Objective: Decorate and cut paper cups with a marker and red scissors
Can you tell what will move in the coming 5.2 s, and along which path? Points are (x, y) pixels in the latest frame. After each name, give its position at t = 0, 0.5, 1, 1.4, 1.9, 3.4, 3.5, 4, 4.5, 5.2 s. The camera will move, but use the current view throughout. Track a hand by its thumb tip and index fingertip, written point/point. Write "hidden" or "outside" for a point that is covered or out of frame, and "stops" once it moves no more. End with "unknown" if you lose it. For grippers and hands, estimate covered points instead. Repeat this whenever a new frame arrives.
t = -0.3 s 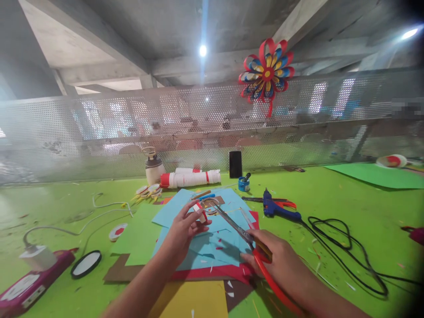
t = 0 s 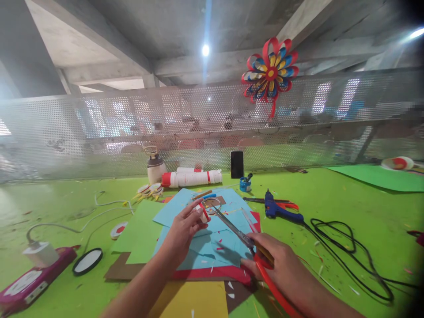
cut white paper cup with red stripe: (203, 213) (202, 213) (199, 209) (203, 209) (201, 205) (207, 212) (208, 212) (204, 209) (204, 208) (212, 215)
large red-handled scissors: (255, 250) (255, 252) (255, 254) (258, 252) (266, 248) (258, 258) (259, 259) (261, 251) (257, 255) (259, 259)
left hand: (204, 207)/(204, 199) (204, 208)/(203, 203) (195, 204)/(198, 197) (200, 208)/(201, 194) (195, 204)/(202, 204) (202, 208)/(210, 209) (202, 208)/(210, 205) (210, 212)/(205, 195) (199, 202)/(208, 200) (210, 214)/(217, 204)
right hand: (245, 259)/(243, 243) (243, 261)/(243, 245) (245, 264)/(243, 246) (247, 257)/(245, 235) (255, 250)/(247, 234) (245, 264)/(243, 251) (245, 263)/(244, 250) (250, 254)/(247, 241) (247, 263)/(244, 245) (246, 268)/(246, 251)

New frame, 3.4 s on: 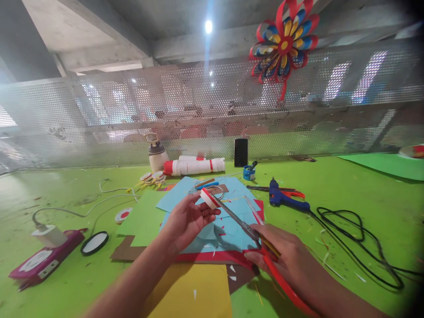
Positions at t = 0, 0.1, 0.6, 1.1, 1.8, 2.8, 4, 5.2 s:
cut white paper cup with red stripe: (209, 199) (210, 199) (206, 195) (206, 195) (214, 202) (210, 195) (223, 207) (224, 209)
left hand: (203, 194)/(212, 196) (204, 195)/(212, 192) (211, 199)/(207, 182) (200, 189)/(210, 188) (212, 201)/(220, 191) (210, 200)/(208, 181) (232, 223)/(216, 196) (230, 224)/(215, 195)
right hand: (247, 249)/(246, 237) (247, 249)/(246, 237) (253, 240)/(249, 228) (250, 249)/(247, 231) (248, 254)/(249, 237) (250, 244)/(247, 233) (247, 253)/(249, 236) (251, 250)/(250, 226)

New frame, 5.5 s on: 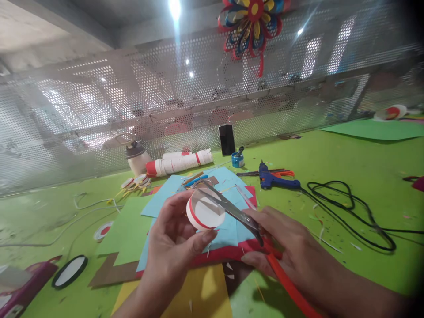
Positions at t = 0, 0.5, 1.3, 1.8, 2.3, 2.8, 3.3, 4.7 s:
cut white paper cup with red stripe: (205, 210) (203, 207) (204, 209) (211, 216) (210, 216) (209, 219) (212, 224) (210, 213)
left hand: (213, 229)/(194, 195) (210, 226)/(192, 192) (208, 228)/(195, 193) (212, 238)/(200, 199) (208, 230)/(203, 202) (201, 230)/(207, 204) (204, 229)/(214, 212) (212, 224)/(203, 200)

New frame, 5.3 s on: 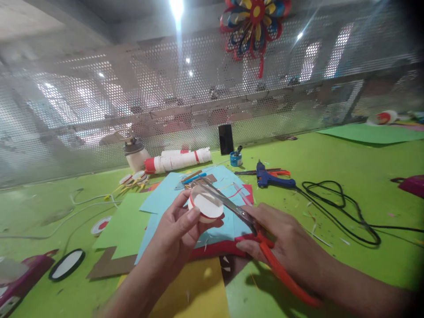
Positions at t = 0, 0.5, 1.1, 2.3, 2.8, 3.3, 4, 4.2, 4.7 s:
cut white paper cup with red stripe: (206, 204) (210, 209) (209, 211) (215, 224) (211, 223) (211, 207) (212, 211) (211, 211) (214, 220)
left hand: (203, 209)/(207, 191) (203, 210)/(210, 197) (202, 207)/(213, 199) (205, 210)/(220, 218) (199, 209)/(217, 221) (203, 202)/(212, 193) (203, 204)/(213, 201) (201, 203)/(213, 200) (203, 204)/(218, 208)
right hand: (238, 239)/(237, 217) (239, 242)/(238, 217) (239, 242)/(238, 216) (238, 247)/(237, 216) (240, 248)/(236, 218) (239, 239)/(238, 214) (237, 240)/(239, 214) stops

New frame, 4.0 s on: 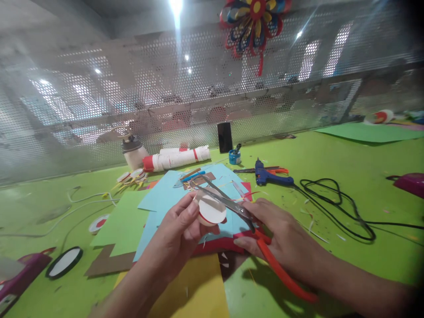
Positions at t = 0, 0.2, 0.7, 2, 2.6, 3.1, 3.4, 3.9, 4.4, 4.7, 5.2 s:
cut white paper cup with red stripe: (211, 208) (210, 208) (213, 216) (209, 204) (211, 206) (208, 206) (212, 213) (211, 214) (214, 218) (212, 218) (211, 218)
left hand: (202, 200)/(212, 198) (200, 200)/(212, 197) (202, 200)/(217, 205) (198, 195)/(208, 184) (205, 211)/(208, 192) (199, 205)/(210, 192) (200, 210)/(213, 202) (197, 206)/(213, 201) (202, 207)/(218, 209) (200, 204)/(216, 207) (196, 206)/(214, 211)

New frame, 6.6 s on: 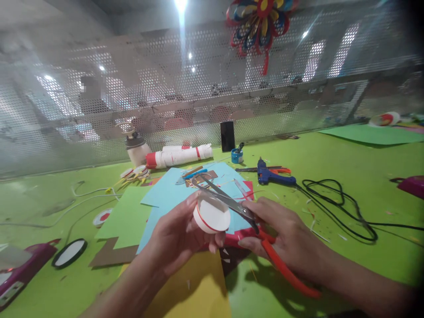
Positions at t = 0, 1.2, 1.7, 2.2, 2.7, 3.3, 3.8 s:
cut white paper cup with red stripe: (212, 215) (212, 202) (215, 206) (211, 205) (212, 209) (208, 207) (207, 208)
left hand: (199, 199)/(218, 209) (202, 193)/(216, 189) (203, 197)/(219, 198) (199, 193)/(219, 201) (201, 196)/(221, 209) (201, 193)/(217, 211) (197, 191)/(214, 210)
right hand: (240, 240)/(238, 209) (241, 230)/(239, 210) (240, 231)/(240, 204) stops

